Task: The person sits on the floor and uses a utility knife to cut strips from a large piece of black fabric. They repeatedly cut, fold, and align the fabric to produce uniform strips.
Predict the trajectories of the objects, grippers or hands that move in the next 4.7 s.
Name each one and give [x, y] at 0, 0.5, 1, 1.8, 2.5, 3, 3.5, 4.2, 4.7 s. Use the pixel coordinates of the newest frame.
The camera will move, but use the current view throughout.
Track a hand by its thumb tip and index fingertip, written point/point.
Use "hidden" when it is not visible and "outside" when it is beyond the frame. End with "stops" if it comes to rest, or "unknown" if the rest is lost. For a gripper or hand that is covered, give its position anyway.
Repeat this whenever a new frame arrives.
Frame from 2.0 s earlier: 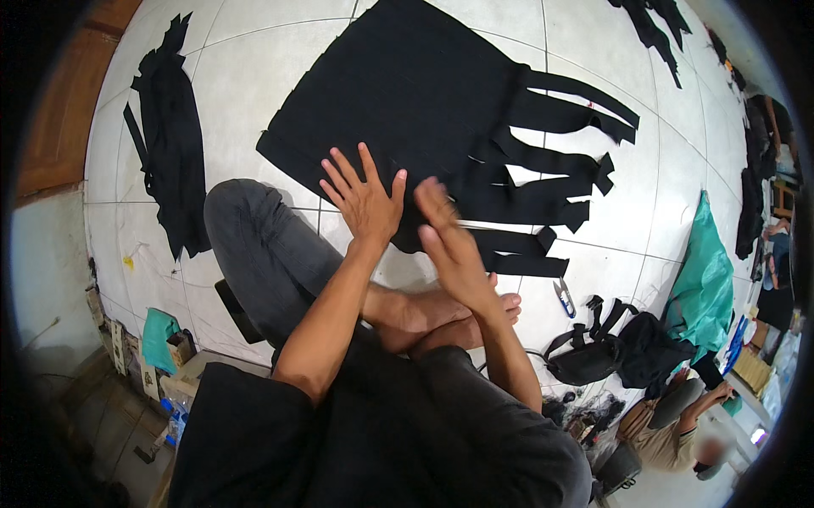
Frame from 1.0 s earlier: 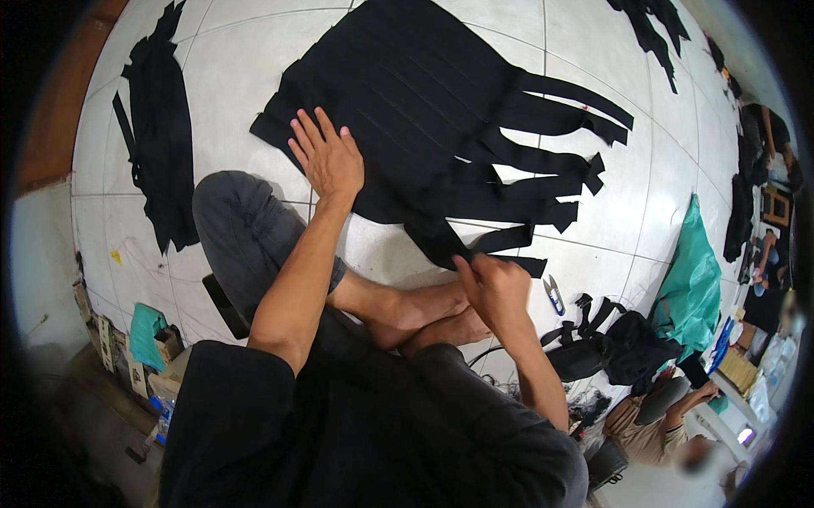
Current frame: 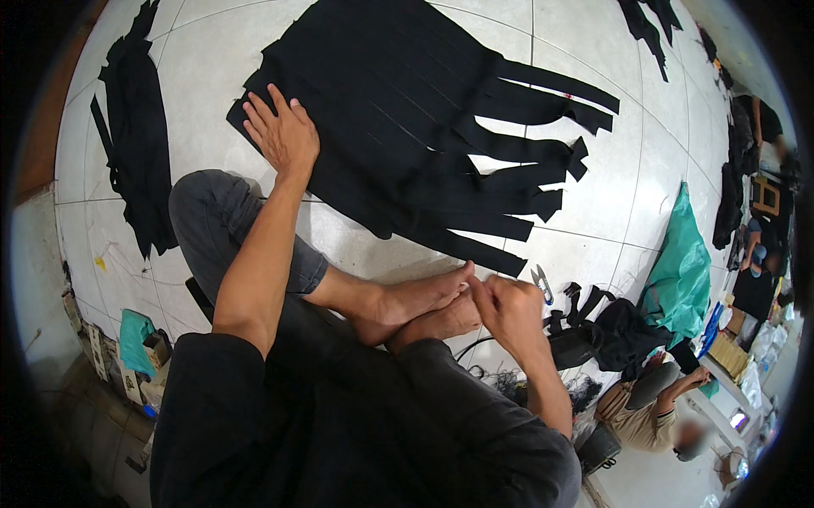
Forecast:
loops of black thread: hidden [426, 190] hidden hidden hidden [430, 242] [484, 290] [495, 315] [437, 226]
left hand: [294, 102]/[269, 86] [280, 100]/[248, 89] [277, 100]/[257, 84] [274, 105]/[258, 85] [280, 101]/[265, 83] [296, 112]/[264, 97] [298, 110]/[268, 96] [300, 106]/[267, 90] [312, 107]/[273, 92]
right hand: [471, 284]/[486, 294] [373, 203]/[402, 190] [461, 299]/[476, 310] [406, 247]/[426, 258] [468, 319]/[488, 326] [409, 246]/[429, 257] [462, 292]/[479, 309] [479, 314]/[497, 329] [408, 234]/[428, 243]

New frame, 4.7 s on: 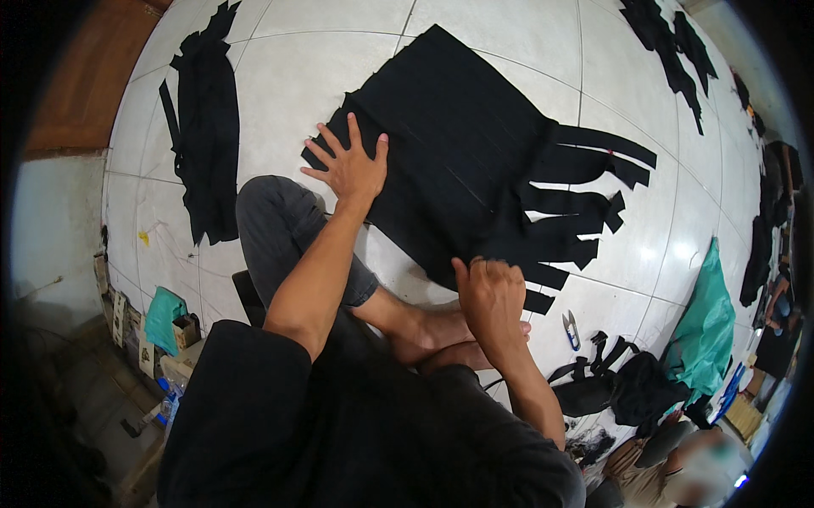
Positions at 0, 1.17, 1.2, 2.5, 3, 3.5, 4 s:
loops of black thread: [486, 262] [520, 327] [520, 326] [509, 358] [489, 278] [510, 301] [557, 365]
right hand: [459, 265]/[476, 276] [504, 323]/[517, 338] [504, 324]/[517, 339] [497, 358]/[514, 363] [474, 275]/[485, 291] [494, 300]/[507, 316] [538, 358]/[547, 370]

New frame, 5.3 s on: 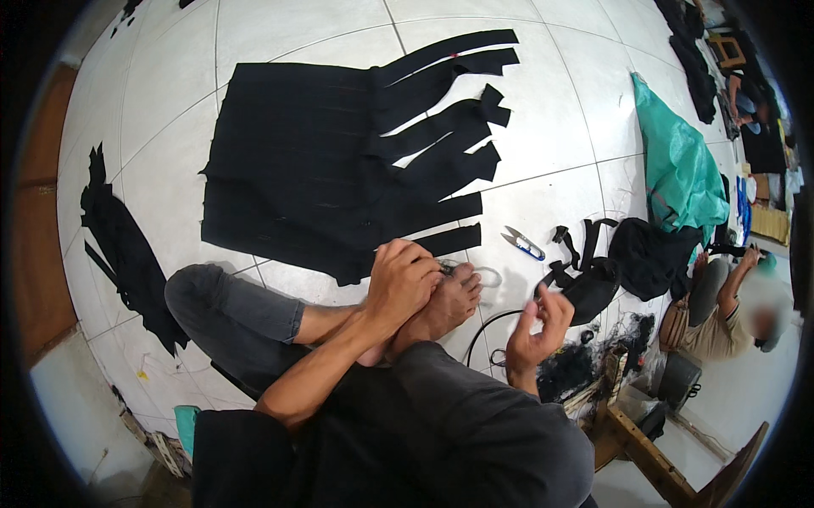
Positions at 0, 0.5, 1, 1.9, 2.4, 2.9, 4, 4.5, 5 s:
large black fabric panel with fringed strips: [337, 163] [337, 163] [337, 163] [337, 163] [337, 163] [322, 149] [329, 163] [332, 167] [336, 167]
long black fabric strip: hidden hidden [342, 258] [39, 201] [86, 269] hidden hidden hidden hidden
left hand: [436, 277]/[436, 272] [347, 284]/[354, 259] [248, 248]/[249, 221] unknown
right hand: [526, 304]/[541, 289] [566, 361]/[569, 354] [559, 319]/[565, 310] [451, 265]/[455, 248] [441, 266]/[438, 255] [426, 237]/[429, 212] [430, 208]/[437, 202] [392, 233]/[400, 231] [428, 241]/[436, 233]

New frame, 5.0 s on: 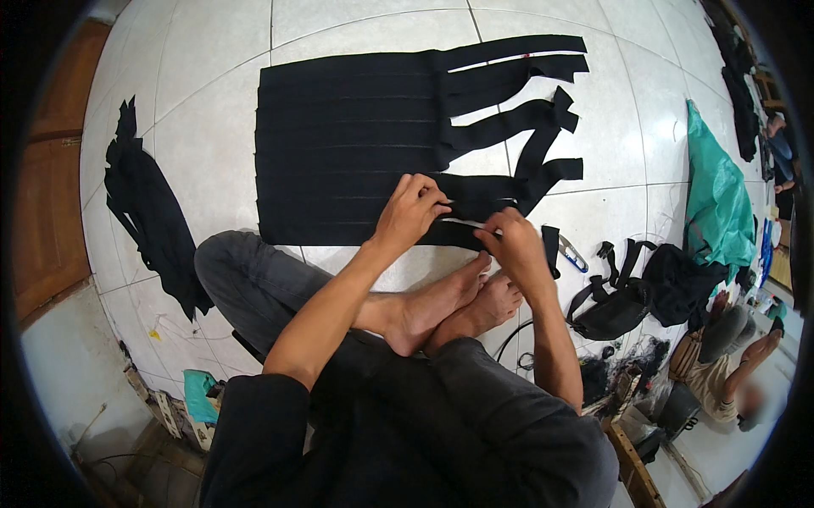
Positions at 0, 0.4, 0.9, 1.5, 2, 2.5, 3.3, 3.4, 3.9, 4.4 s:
left hand: [447, 209]/[445, 197] [441, 196]/[430, 192] [444, 198]/[432, 192] [446, 211]/[438, 186] [445, 193]/[437, 184] [438, 188]/[427, 183] [422, 182]/[417, 169] [427, 182]/[425, 167] [449, 190]/[454, 200] [452, 196]/[465, 202]
right hand: [481, 236]/[490, 229] [440, 232]/[448, 229] [444, 216]/[447, 220] [546, 227]/[541, 230] [448, 216]/[455, 212] [449, 211]/[453, 209] [565, 201]/[559, 202] [558, 208]/[553, 210] [466, 246]/[471, 230] [466, 251]/[466, 243]

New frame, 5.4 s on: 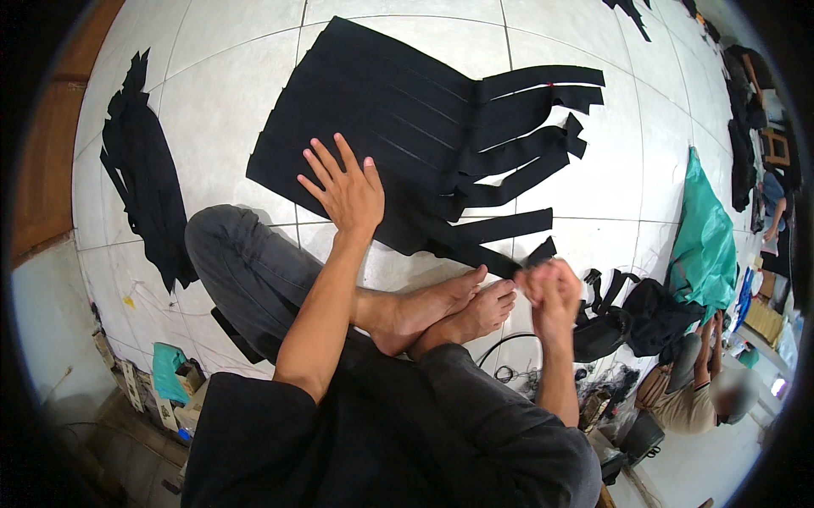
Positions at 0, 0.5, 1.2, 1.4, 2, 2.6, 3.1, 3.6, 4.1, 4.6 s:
loops of black thread: hidden hidden hidden hidden hidden hidden hidden [529, 297] [450, 221] [512, 287]
left hand: [368, 161]/[335, 135] [411, 184]/[372, 158] [393, 173]/[349, 147] [372, 166]/[336, 142] [353, 148]/[318, 132] [342, 147]/[308, 126] [322, 139]/[290, 123] [326, 136]/[296, 115] [319, 131]/[283, 116] [311, 129]/[281, 116]
right hand: [553, 267]/[534, 278] [417, 269]/[404, 268] [455, 286]/[463, 291] [420, 230]/[443, 230] [442, 286]/[435, 302] [518, 289]/[529, 299] [410, 231]/[432, 243] [511, 303]/[524, 314] [410, 228]/[435, 237] [492, 291]/[506, 305]

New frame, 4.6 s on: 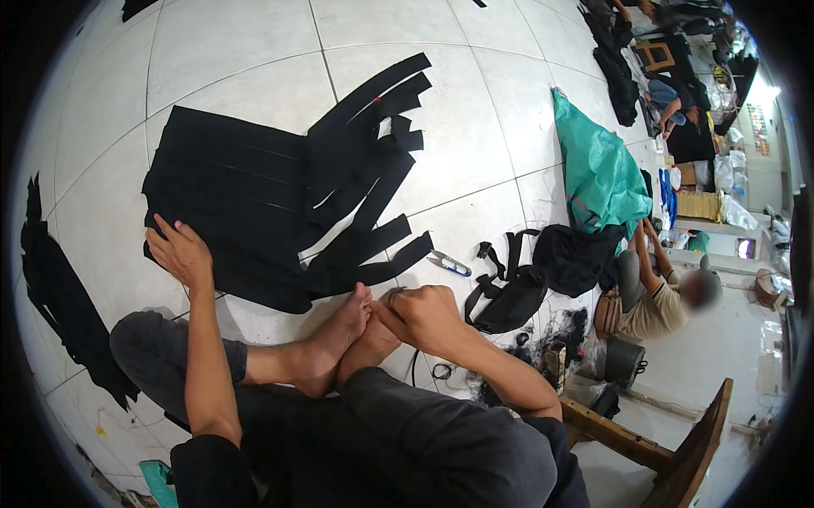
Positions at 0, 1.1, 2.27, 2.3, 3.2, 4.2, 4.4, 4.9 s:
large black fabric panel with fringed strips: [267, 206] [264, 203] [256, 206] [256, 206] [265, 193] [258, 197] [256, 197] [261, 181]
loops of black thread: [394, 297] [339, 277] [319, 304] [314, 297] [307, 266] [400, 306] [421, 315] [317, 252]
left hand: [181, 216]/[154, 211] [183, 221]/[161, 205] [241, 274]/[213, 242] [253, 286]/[221, 252] [222, 215]/[189, 199] unknown
right hand: [374, 308]/[398, 314] [323, 283]/[348, 291] [307, 321]/[289, 313] [297, 312]/[271, 299] [290, 290]/[303, 284] [377, 314]/[398, 319] [397, 322]/[420, 329] [284, 280]/[309, 281]

